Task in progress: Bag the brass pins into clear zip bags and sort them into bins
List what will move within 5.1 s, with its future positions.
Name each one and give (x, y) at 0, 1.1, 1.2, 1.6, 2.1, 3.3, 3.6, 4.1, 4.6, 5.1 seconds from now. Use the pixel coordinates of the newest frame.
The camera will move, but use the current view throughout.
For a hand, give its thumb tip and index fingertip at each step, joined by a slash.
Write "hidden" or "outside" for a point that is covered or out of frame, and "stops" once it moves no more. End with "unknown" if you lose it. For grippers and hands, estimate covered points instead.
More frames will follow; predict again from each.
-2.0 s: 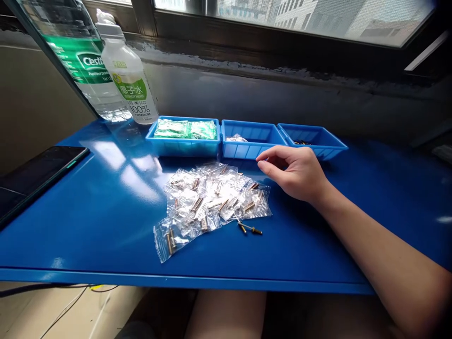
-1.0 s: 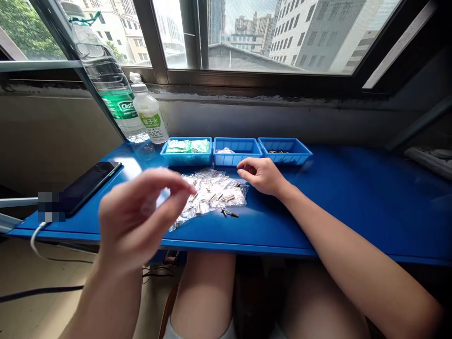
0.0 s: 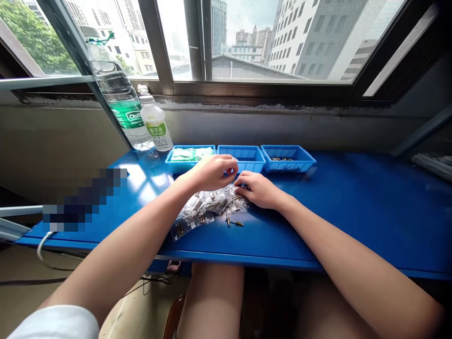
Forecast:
small clear zip bag of brass pins: hidden (245, 192) (246, 191) (247, 177) (243, 179) (245, 174) (245, 168) (245, 157) (251, 151) hidden
left hand: (234, 173)/(235, 175) (235, 176)/(238, 170) (236, 177)/(239, 169) (242, 181)/(247, 167) (242, 176)/(242, 174) (239, 172)/(238, 173) (236, 168)/(240, 168) (234, 164)/(240, 160) (229, 163)/(234, 156) (233, 175)/(236, 173)
right hand: (235, 188)/(233, 189) (240, 189)/(239, 187) (241, 187)/(240, 186) (243, 171)/(245, 171) (242, 177)/(243, 178) (246, 172)/(253, 165) (251, 171)/(255, 163) (253, 169)/(246, 158) (249, 173)/(250, 150) (245, 175)/(246, 158)

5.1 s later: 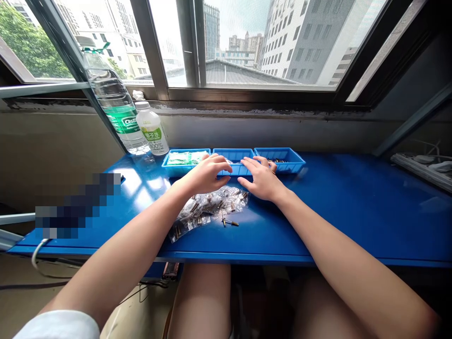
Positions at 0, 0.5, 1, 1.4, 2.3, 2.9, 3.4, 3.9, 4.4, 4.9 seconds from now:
small clear zip bag of brass pins: hidden hidden (234, 191) (234, 189) (237, 174) (235, 173) (236, 172) (236, 171) (238, 156) (241, 155)
left hand: (228, 178)/(231, 176) (228, 191)/(230, 191) (228, 193)/(232, 191) (229, 191)/(234, 190) (235, 180)/(234, 172) (234, 179)/(236, 166) (234, 177)/(236, 166) (232, 176)/(237, 162) (228, 165)/(229, 153) (225, 171)/(228, 158)
right hand: (239, 178)/(241, 161) (240, 177)/(240, 157) (230, 196)/(227, 185) (231, 194)/(232, 191) (239, 177)/(240, 182) (237, 176)/(238, 181) (239, 175)/(238, 170) (241, 181)/(237, 177) (244, 176)/(239, 158) (239, 181)/(239, 153)

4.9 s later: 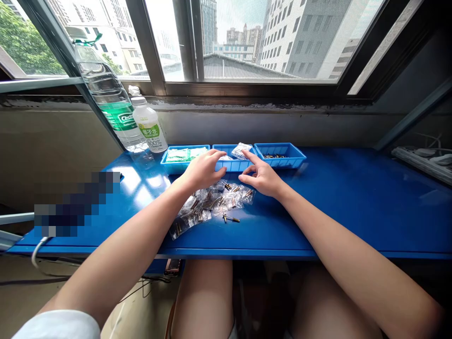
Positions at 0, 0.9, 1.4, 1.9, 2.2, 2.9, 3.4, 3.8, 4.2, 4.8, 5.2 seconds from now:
small clear zip bag of brass pins: hidden hidden hidden hidden hidden hidden hidden hidden (234, 189) (235, 181) (236, 179)
left hand: (225, 167)/(227, 154) (226, 169)/(227, 160) (228, 172)/(228, 170) (227, 179)/(227, 178) (227, 181)/(228, 179) (227, 181)/(228, 180) (227, 181)/(228, 180) (226, 181)/(228, 180) (228, 180)/(229, 182) (233, 179)/(232, 183) (234, 175)/(233, 178)
right hand: (239, 177)/(239, 148) (239, 177)/(239, 150) (244, 169)/(242, 156) (242, 172)/(240, 170) (237, 179)/(235, 175) (234, 191)/(231, 185) (233, 187)/(231, 181) (233, 189)/(234, 185) (235, 186)/(238, 183) (235, 177)/(239, 176) (237, 177)/(236, 177)

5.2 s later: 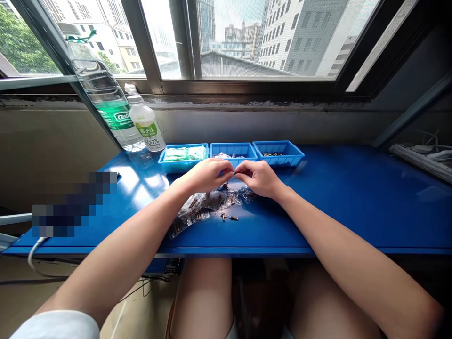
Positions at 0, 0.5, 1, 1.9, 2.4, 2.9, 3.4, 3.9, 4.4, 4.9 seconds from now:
small clear zip bag of brass pins: (234, 177) (234, 171) (230, 161) hidden hidden hidden hidden hidden hidden hidden
left hand: (232, 173)/(231, 176) (229, 170)/(229, 172) (225, 159)/(227, 155) (216, 142)/(213, 123) unknown
right hand: (236, 175)/(234, 175) (237, 173)/(238, 168) (238, 175)/(231, 165) (247, 166)/(243, 153) unknown

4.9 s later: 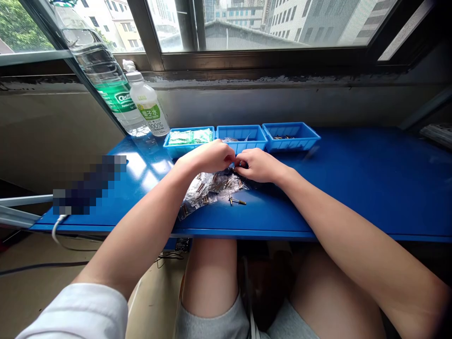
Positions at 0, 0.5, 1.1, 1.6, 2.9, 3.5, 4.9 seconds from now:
loose brass pin: (235, 166) (238, 154) (241, 143) (243, 142) hidden hidden hidden
left hand: (229, 161)/(233, 166) (232, 156)/(238, 159) (238, 144)/(236, 146) (238, 144)/(235, 148) (237, 163)/(236, 162) stops
right hand: (237, 168)/(237, 169) (246, 159)/(238, 160) (246, 147)/(244, 148) (247, 142)/(250, 151) (270, 133)/(270, 137) (248, 179)/(245, 172) (251, 181)/(250, 173)

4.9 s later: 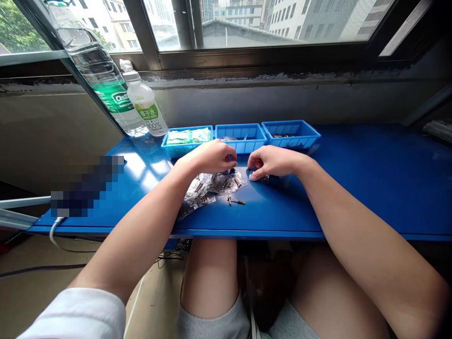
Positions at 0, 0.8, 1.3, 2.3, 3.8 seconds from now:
small clear zip bag of brass pins: (257, 177) (254, 157) (249, 152) (250, 118) hidden
left hand: (236, 164)/(234, 164) (245, 156)/(242, 151) (245, 156)/(240, 155) (218, 127)/(223, 114) (221, 160)/(230, 164)
right hand: (250, 181)/(250, 172) (245, 151)/(246, 149) (241, 146)/(243, 144) (251, 142)/(246, 118) (235, 168)/(232, 169)

